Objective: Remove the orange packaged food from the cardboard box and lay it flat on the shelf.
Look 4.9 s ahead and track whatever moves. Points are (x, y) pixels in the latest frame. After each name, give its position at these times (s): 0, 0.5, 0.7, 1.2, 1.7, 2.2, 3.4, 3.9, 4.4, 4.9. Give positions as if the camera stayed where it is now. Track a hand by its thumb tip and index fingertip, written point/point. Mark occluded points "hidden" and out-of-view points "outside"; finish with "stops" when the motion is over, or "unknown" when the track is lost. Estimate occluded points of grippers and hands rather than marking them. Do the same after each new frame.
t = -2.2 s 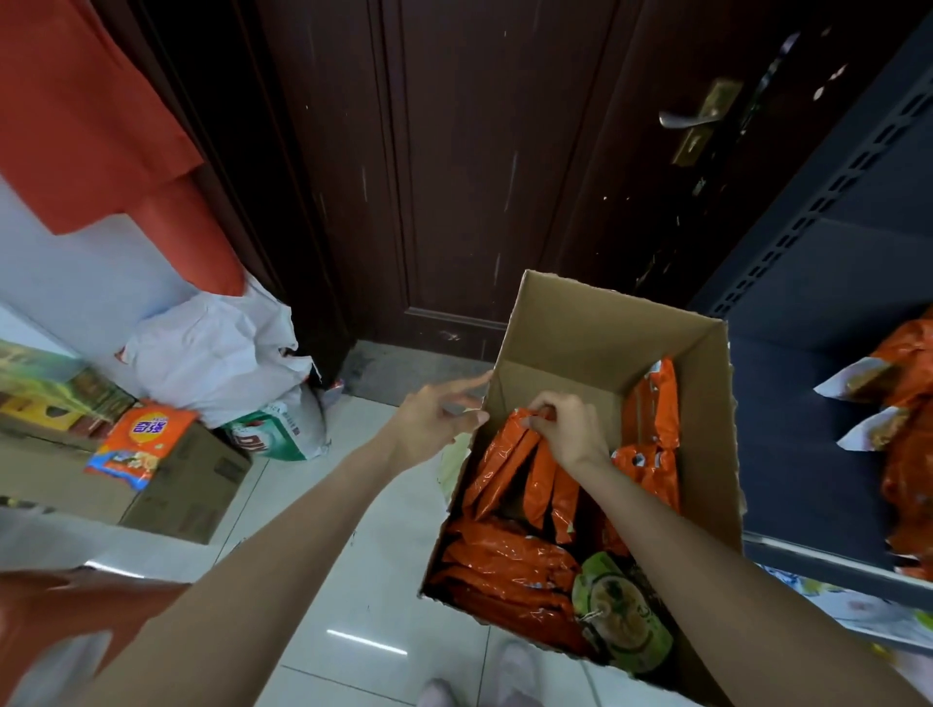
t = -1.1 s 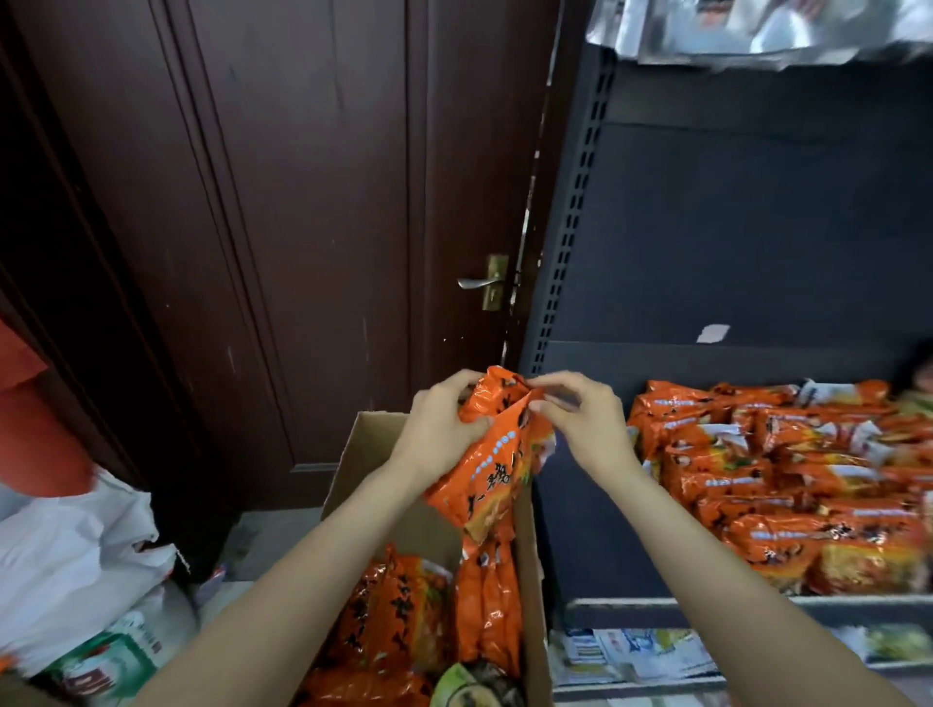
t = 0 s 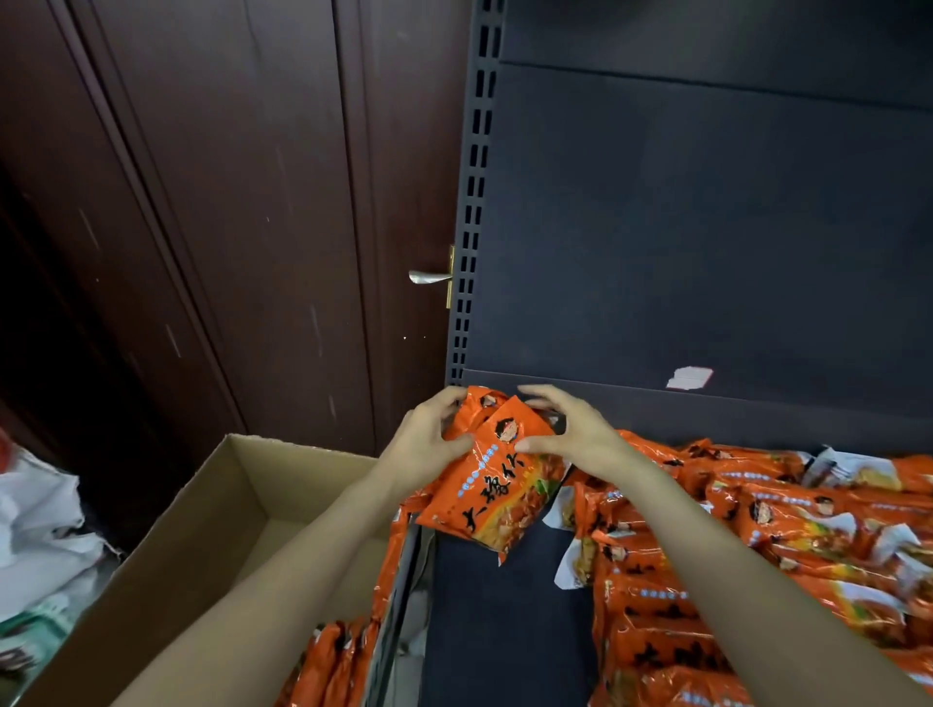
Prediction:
pair of orange food packets: (493, 474) (496, 462) (498, 473) (501, 465) (503, 465) (504, 438) stops
orange food packet: (391, 561) (391, 561) (391, 561) (391, 561) (391, 561) (391, 561) (325, 489) (463, 469) (497, 489) (471, 499)
left hand: (480, 432)/(483, 395) (484, 457)/(468, 412) (490, 443)/(468, 413) (483, 431)/(467, 406) (481, 440)/(461, 413) (409, 460)/(411, 443) (285, 479)/(277, 488) (430, 446)/(440, 413) (467, 451)/(453, 454) (429, 468)/(432, 449)
right hand: (509, 449)/(515, 389) (514, 431)/(513, 400) (512, 436)/(515, 410) (526, 458)/(520, 404) (531, 477)/(527, 408) (451, 475)/(450, 444) (371, 499)/(407, 436) (499, 461)/(517, 440) (531, 475)/(540, 445) (473, 480)/(474, 454)

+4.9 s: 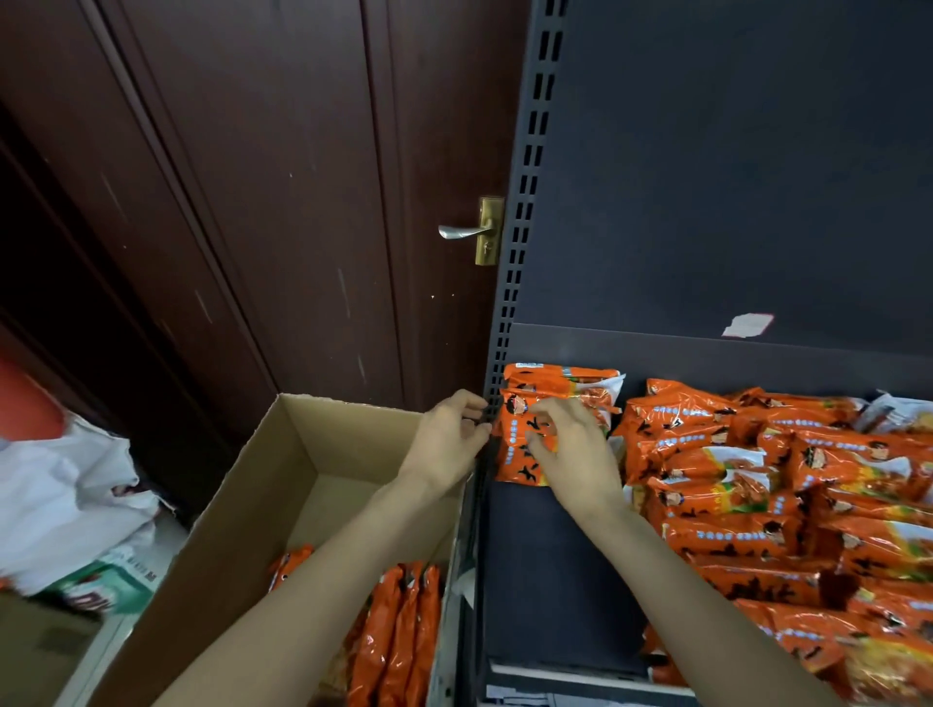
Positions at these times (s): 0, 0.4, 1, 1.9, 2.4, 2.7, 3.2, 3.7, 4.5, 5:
pair of orange food packets: (389, 636) (389, 636) (390, 638) (404, 451) (554, 437) (563, 445) (539, 477) stops
orange food packet: (424, 636) (424, 636) (424, 636) (424, 636) (424, 636) (424, 636) (424, 636) (424, 636) (424, 641) (332, 612)
left hand: (485, 421)/(485, 403) (408, 513)/(411, 496) (392, 568)/(400, 566) (423, 393)/(431, 376) (549, 374)/(556, 362) (533, 407)/(547, 398) (516, 409)/(523, 408) (472, 449)/(478, 421) (428, 580)/(425, 569) (322, 549)/(323, 546)
right hand: (530, 431)/(528, 406) (438, 515)/(467, 463) (444, 522)/(459, 470) (463, 430)/(486, 423) (624, 410)/(658, 412) (602, 428)/(635, 425) (565, 462)/(558, 441) (508, 474)/(511, 445) (433, 568)/(447, 507) (366, 560)/(357, 498)

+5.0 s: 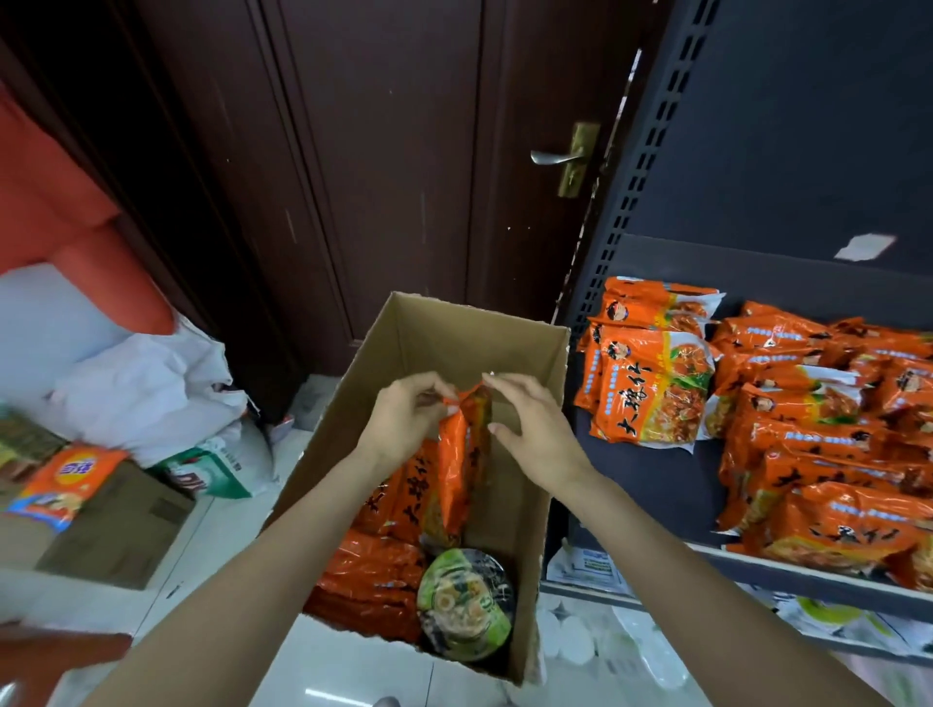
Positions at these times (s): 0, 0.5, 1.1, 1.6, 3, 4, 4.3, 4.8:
orange food packet: (461, 459) (455, 429) (474, 424) (474, 409) (695, 416) (658, 447) (686, 441) (686, 441)
orange food packet: (415, 493) (415, 493) (432, 502) (416, 480) (613, 426) (618, 392) (638, 396) (638, 396)
left hand: (453, 409)/(455, 406) (425, 406)/(430, 384) (413, 440)/(413, 419) (415, 408)/(419, 413) (638, 351)/(644, 362) (615, 376)/(613, 343) (431, 404)/(437, 376) (329, 430)/(336, 386)
right hand: (493, 420)/(484, 370) (476, 402)/(470, 401) (486, 390)/(481, 388) (487, 361)/(485, 362) (752, 368)/(741, 357) (669, 380)/(662, 356) (528, 415)/(517, 397) (415, 474)/(429, 451)

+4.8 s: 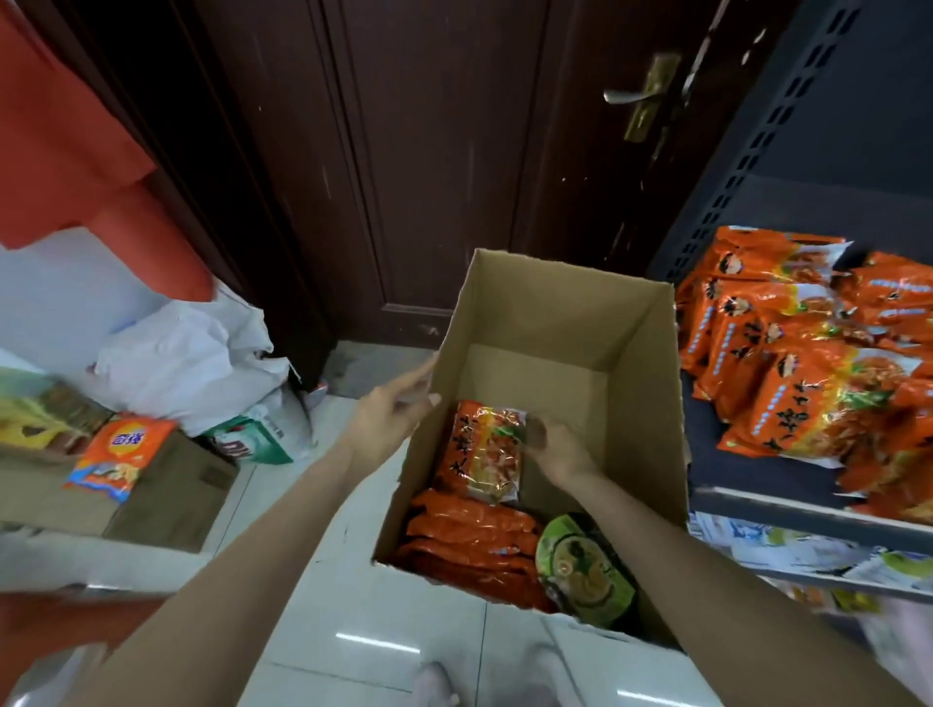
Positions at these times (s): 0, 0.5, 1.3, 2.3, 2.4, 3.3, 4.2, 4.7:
orange food packet: (484, 452) (478, 446) (518, 416) (490, 448) (491, 442) (603, 270) (878, 367) (870, 332)
orange food packet: (475, 512) (475, 512) (475, 512) (481, 504) (487, 498) (647, 327) (806, 451) (817, 452)
left hand: (442, 398)/(443, 351) (440, 392)/(437, 350) (494, 379)/(501, 326) (482, 423)/(474, 396) (481, 419)/(472, 390) (582, 260)/(581, 224) (830, 317)/(818, 288) (819, 279)/(817, 252)
right hand: (516, 441)/(523, 417) (491, 444)/(505, 423) (526, 404)/(532, 367) (515, 509)/(512, 502) (520, 492)/(517, 493) (739, 280)/(720, 280) (850, 425)/(847, 390) (842, 402)/(874, 335)

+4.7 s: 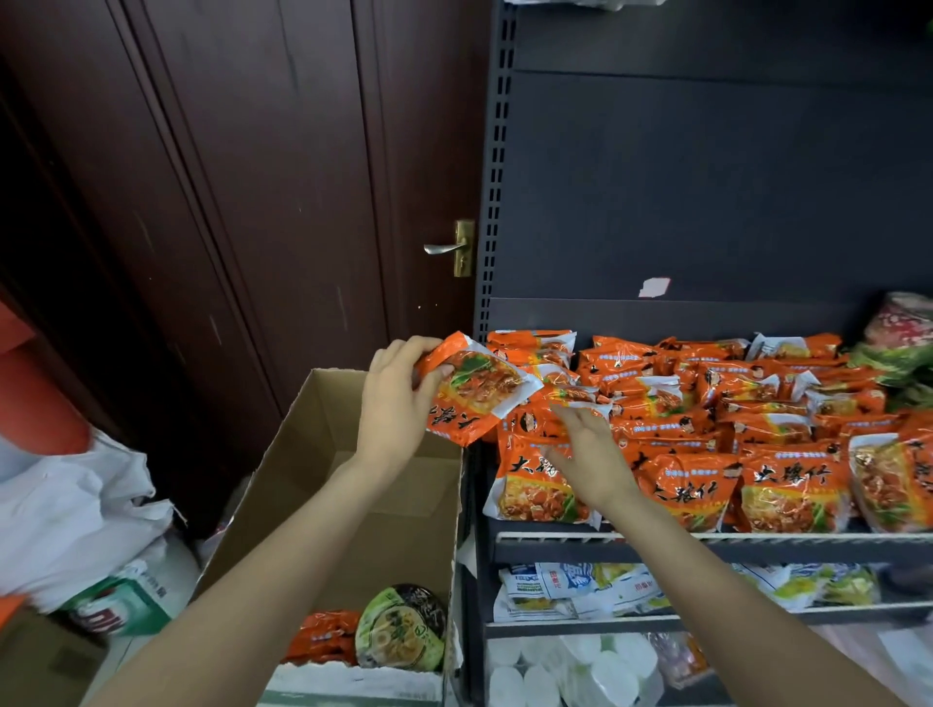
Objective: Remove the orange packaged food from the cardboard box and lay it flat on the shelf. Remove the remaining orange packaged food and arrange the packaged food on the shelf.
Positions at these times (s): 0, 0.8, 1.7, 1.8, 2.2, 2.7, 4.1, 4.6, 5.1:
orange food packet: (474, 388) (547, 493) stops
orange food packet: (539, 483) (548, 445) stops
green instant noodle cup: (401, 630) (401, 630) (401, 630) (401, 630) (402, 628) (382, 540) outside outside outside
left hand: (445, 360)/(445, 345) (512, 472)/(521, 447) (413, 570)/(415, 535) (408, 593)/(410, 549) (393, 606)/(402, 582) (361, 518)/(364, 500) outside outside outside
right hand: (540, 441)/(553, 392) (572, 476)/(565, 444) (445, 562)/(472, 510) (441, 563)/(470, 509) (442, 577)/(455, 512) (435, 558)/(447, 492) outside outside outside

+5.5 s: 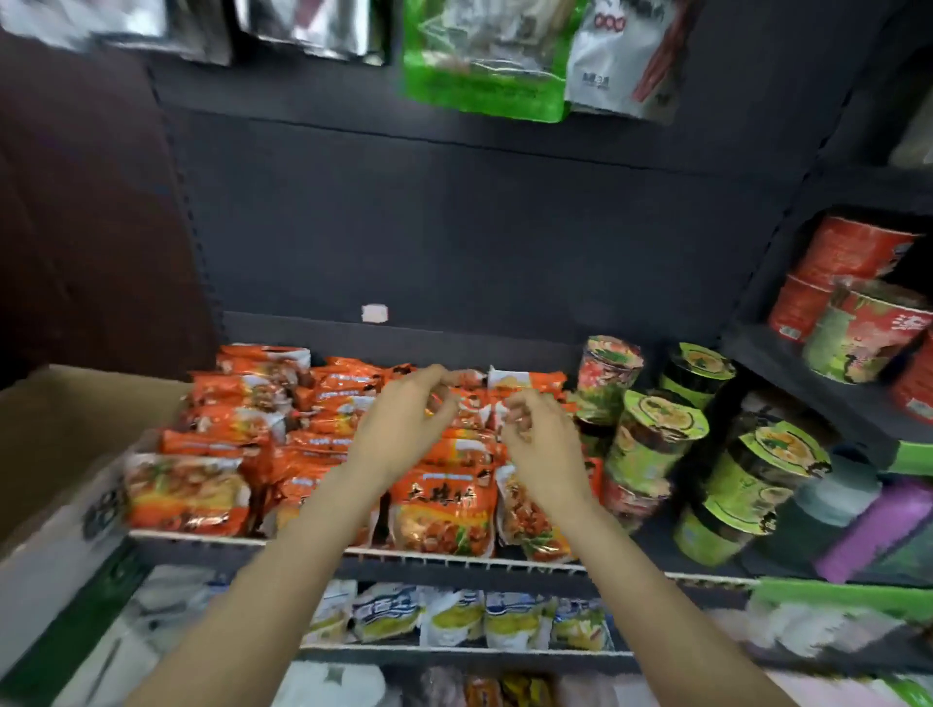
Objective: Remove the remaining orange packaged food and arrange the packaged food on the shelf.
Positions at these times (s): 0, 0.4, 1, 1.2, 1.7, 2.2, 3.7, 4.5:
bunch of orange food packets: outside outside outside outside outside outside outside (95, 420)
left hand: (453, 394)/(457, 385) (45, 457)/(57, 454) outside outside outside outside outside (115, 400)/(117, 358)
right hand: (509, 423)/(503, 405) (131, 462)/(135, 439) outside outside outside outside outside (151, 433)/(200, 361)

